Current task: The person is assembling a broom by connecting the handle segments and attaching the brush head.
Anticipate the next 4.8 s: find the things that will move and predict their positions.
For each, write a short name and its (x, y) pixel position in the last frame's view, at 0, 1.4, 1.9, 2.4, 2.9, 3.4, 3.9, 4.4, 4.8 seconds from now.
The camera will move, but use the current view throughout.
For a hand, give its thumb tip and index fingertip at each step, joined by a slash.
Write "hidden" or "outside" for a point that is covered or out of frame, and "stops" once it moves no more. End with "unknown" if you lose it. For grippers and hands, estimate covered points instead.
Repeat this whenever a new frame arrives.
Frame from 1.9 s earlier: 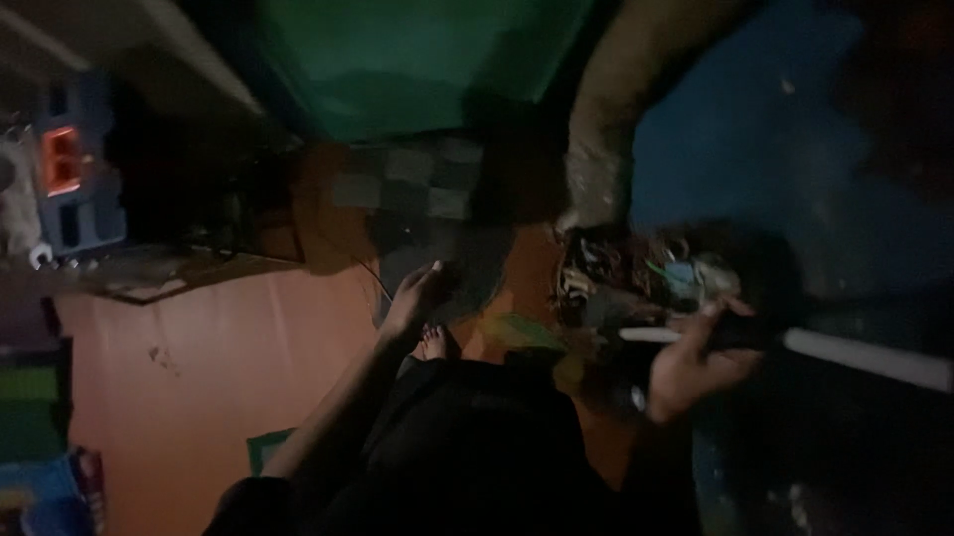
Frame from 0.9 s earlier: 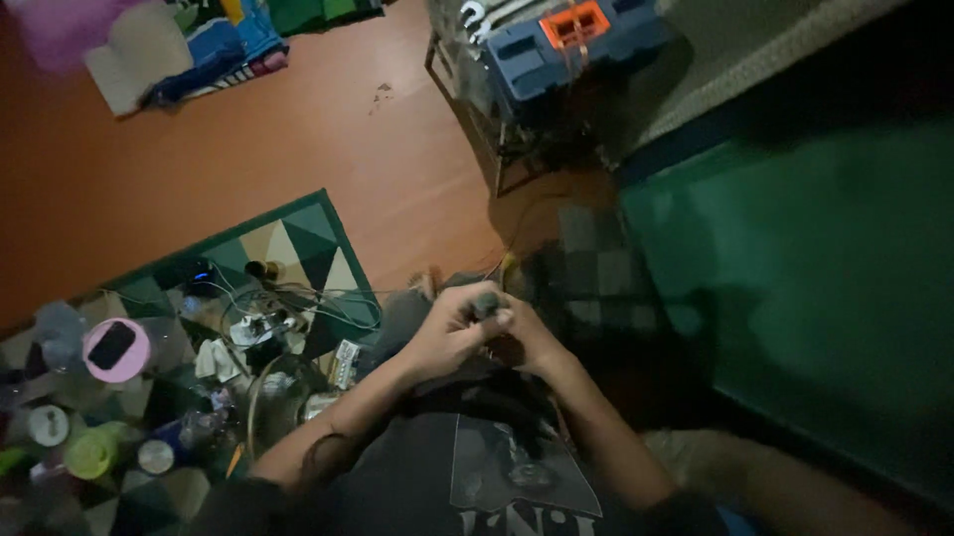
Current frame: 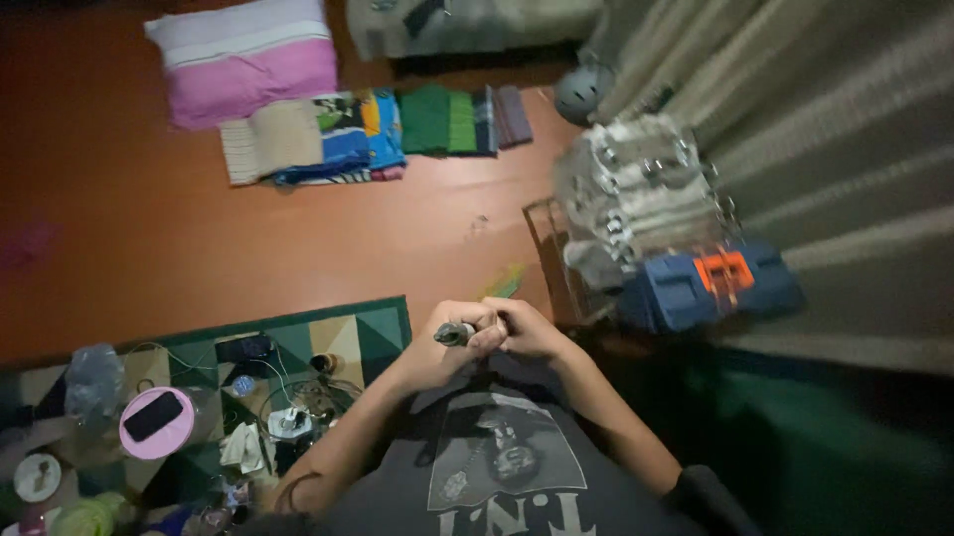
broom with white handle and yellow-green bristles: (474, 325) (354, 82) (354, 128) (312, 177) (249, 174) (230, 197) (142, 206) (107, 204) (162, 219)
left hand: (498, 330)/(481, 345) (310, 80)/(345, 71) (286, 1)/(309, 23) (261, 61)/(281, 83) (223, 80)/(239, 91) (159, 140)/(177, 149) (61, 135)/(91, 144) outside/(22, 151) outside/(16, 142)
right hand: (489, 338)/(484, 323) (388, 147)/(380, 138) (335, 141)/(352, 133) (310, 178)/(320, 174) (232, 178)/(254, 181) (177, 208)/(219, 208) (72, 223)/(101, 223) outside/(52, 227) (68, 226)/(120, 237)

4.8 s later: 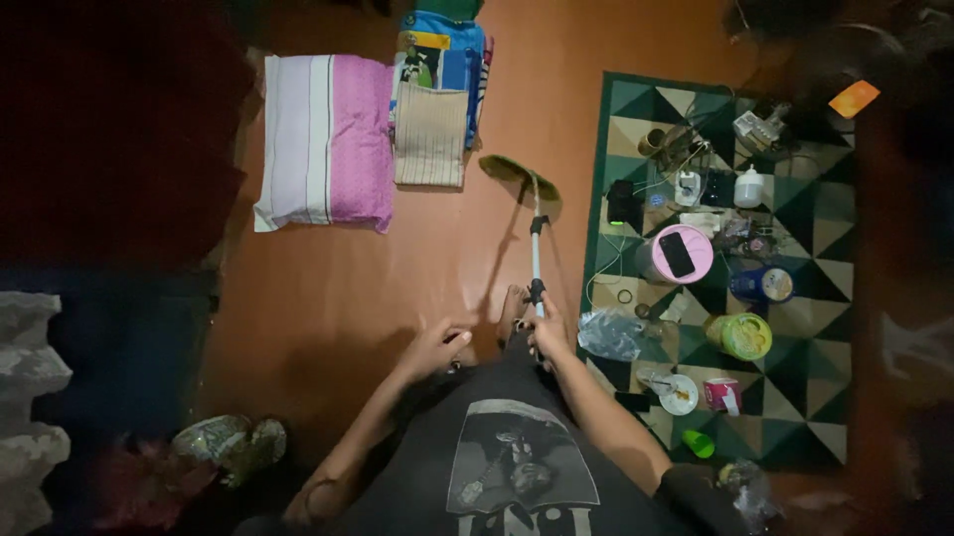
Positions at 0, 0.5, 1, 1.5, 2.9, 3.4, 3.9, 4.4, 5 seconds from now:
broom with white handle and yellow-green bristles: (537, 253) (547, 224) (565, 136) (569, 114) outside outside outside outside (634, 53)
left hand: (468, 336)/(468, 327) (485, 309)/(479, 299) (507, 212)/(499, 204) (544, 188)/(539, 186) outside outside outside outside (714, 69)/(679, 55)
right hand: (535, 319)/(546, 290) (548, 298)/(555, 269) (568, 214)/(577, 186) (576, 184)/(583, 157) (724, 81)/(718, 78) (772, 9)/(772, 13) outside outside (639, 79)/(621, 87)

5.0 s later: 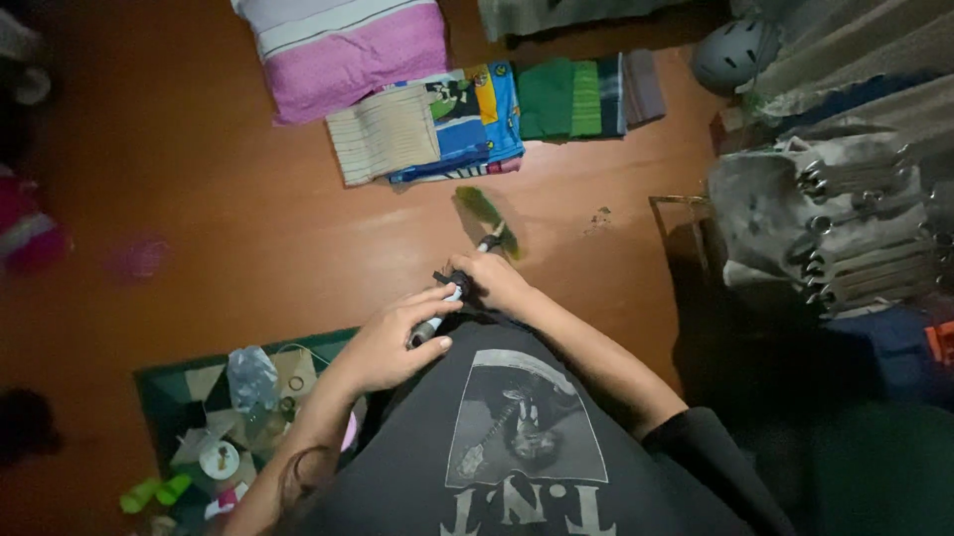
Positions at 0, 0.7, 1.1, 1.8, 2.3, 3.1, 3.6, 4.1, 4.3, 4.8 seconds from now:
broom with white handle and yellow-green bristles: (470, 264) (629, 279) (672, 339) (632, 360) (613, 349) (442, 233) (453, 219) (580, 240) (625, 298) (621, 362)
left hand: (446, 346)/(460, 304) (590, 320)/(613, 310) (638, 356)/(658, 353) (604, 342)/(628, 348) (591, 347)/(608, 347) (421, 297)/(412, 292) (432, 258)/(430, 256) (554, 268)/(562, 267) (591, 313)/(614, 309) (585, 349)/(602, 351)
right hand: (462, 289)/(449, 271) (599, 293)/(618, 273) (648, 328)/(653, 330) (615, 349)/(623, 347) (601, 345)/(608, 337) (439, 267)/(433, 243) (459, 242)/(453, 226) (561, 251)/(576, 239) (609, 291)/(617, 292) (610, 353)/(620, 351)

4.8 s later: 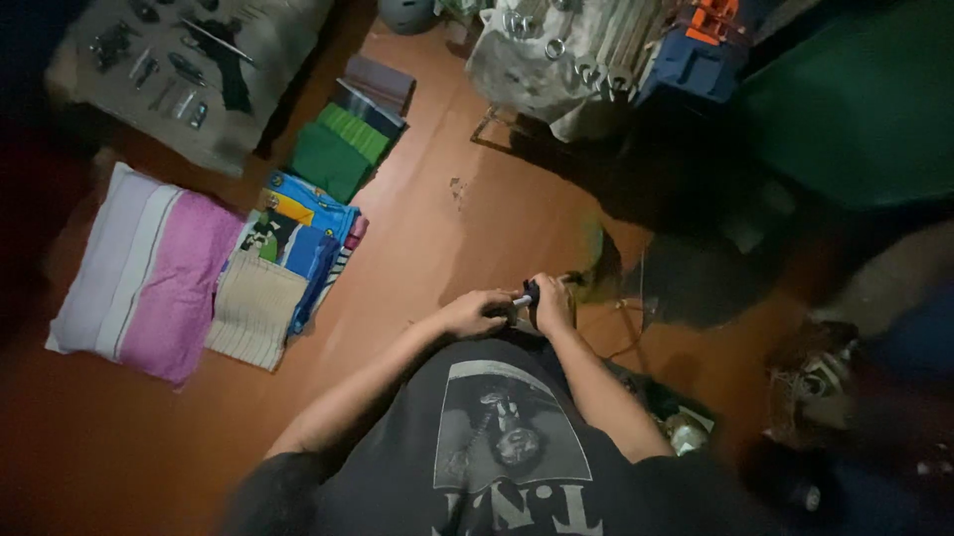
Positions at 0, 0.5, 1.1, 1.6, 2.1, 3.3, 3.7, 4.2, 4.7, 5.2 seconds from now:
broom with white handle and yellow-green bristles: (537, 292) (512, 285) (425, 284) (478, 240) (602, 267) (506, 317) (444, 334) (333, 445) (351, 410) (395, 264)
left hand: (503, 323)/(514, 307) (483, 326)/(495, 300) (413, 348)/(414, 341) (470, 277)/(475, 264) (581, 295)/(591, 288) (471, 350)/(477, 339) (407, 397)/(415, 375) (370, 531)/(366, 510) (364, 451)/(365, 442) (392, 309)/(398, 296)
right hand: (531, 292)/(533, 283) (506, 284)/(509, 279) (422, 288)/(418, 279) (484, 234)/(481, 231) (592, 265)/(596, 265) (508, 325)/(505, 310) (450, 332)/(440, 325) (374, 437)/(355, 441) (385, 397)/(355, 393) (414, 275)/(402, 256)

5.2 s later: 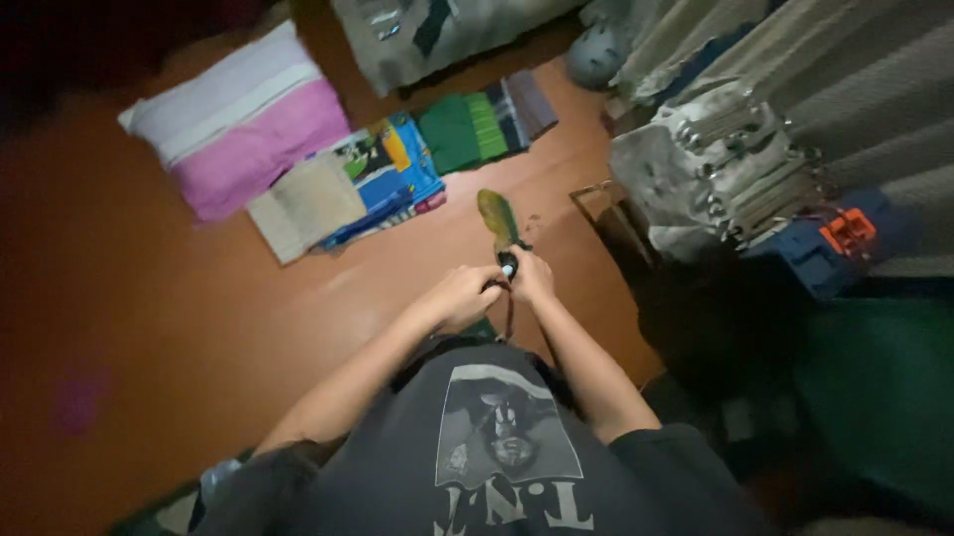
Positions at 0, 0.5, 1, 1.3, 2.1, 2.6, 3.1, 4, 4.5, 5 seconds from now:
broom with white handle and yellow-green bristles: (508, 258) (496, 254) (518, 230) (534, 229) (548, 237) (586, 254) (615, 292) (610, 327) (591, 310) (570, 310)
left hand: (495, 289)/(502, 283) (460, 294)/(471, 287) (462, 287)/(465, 277) (472, 265)/(470, 265) (484, 267)/(473, 273) (516, 282)/(511, 285) (526, 331)/(530, 311) (527, 316)/(532, 313) (489, 304)/(491, 303) (488, 298)/(489, 297)
right hand: (502, 276)/(506, 255) (499, 301)/(511, 277) (535, 329)/(543, 320) (548, 344)/(554, 338) (513, 301)/(517, 297) (527, 323)/(529, 317) (567, 319)/(558, 322) (568, 376)/(557, 379) (553, 351)/(544, 352) (540, 358)/(531, 360)

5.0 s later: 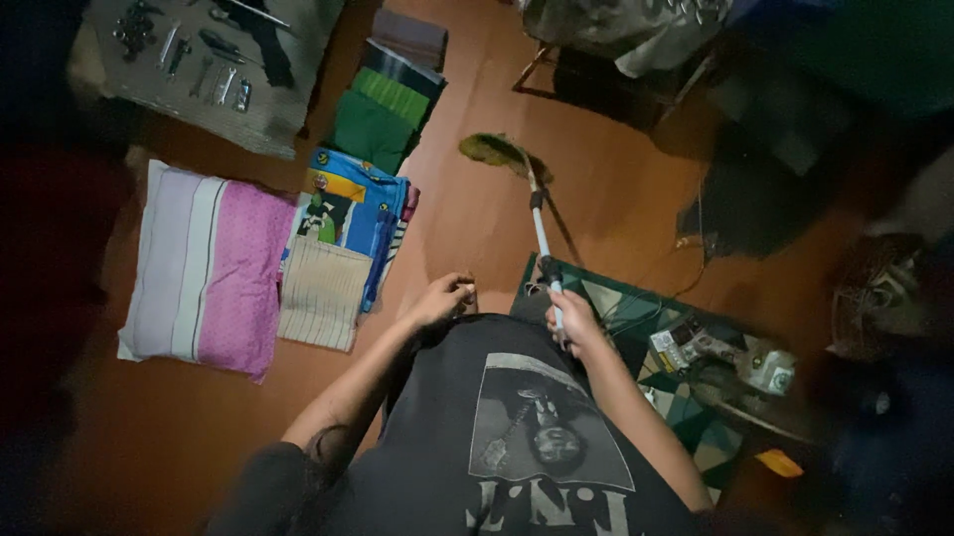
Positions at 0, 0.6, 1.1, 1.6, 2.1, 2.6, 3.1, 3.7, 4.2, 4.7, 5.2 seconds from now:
broom with white handle and yellow-green bristles: (540, 229) (524, 235) (511, 170) (514, 182) (507, 228) (503, 208) (510, 211) (563, 236) (602, 285) (620, 208) (626, 265)
left hand: (471, 287)/(473, 281) (467, 282)/(467, 278) (442, 285)/(444, 284) (448, 286)/(447, 281) (437, 299)/(433, 294) (441, 289)/(435, 283) (437, 299)/(435, 292) (486, 287)/(481, 279) (517, 287)/(511, 280) (534, 279)/(527, 271) (535, 268)/(527, 261)
right hand: (554, 291)/(549, 298) (542, 291)/(534, 295) (519, 234)/(520, 241) (523, 245)/(522, 256) (524, 291)/(523, 300) (510, 271)/(510, 281) (521, 278)/(520, 288) (572, 301)/(571, 307) (616, 367)/(611, 373) (615, 276)/(614, 283) (624, 337)/(620, 342)

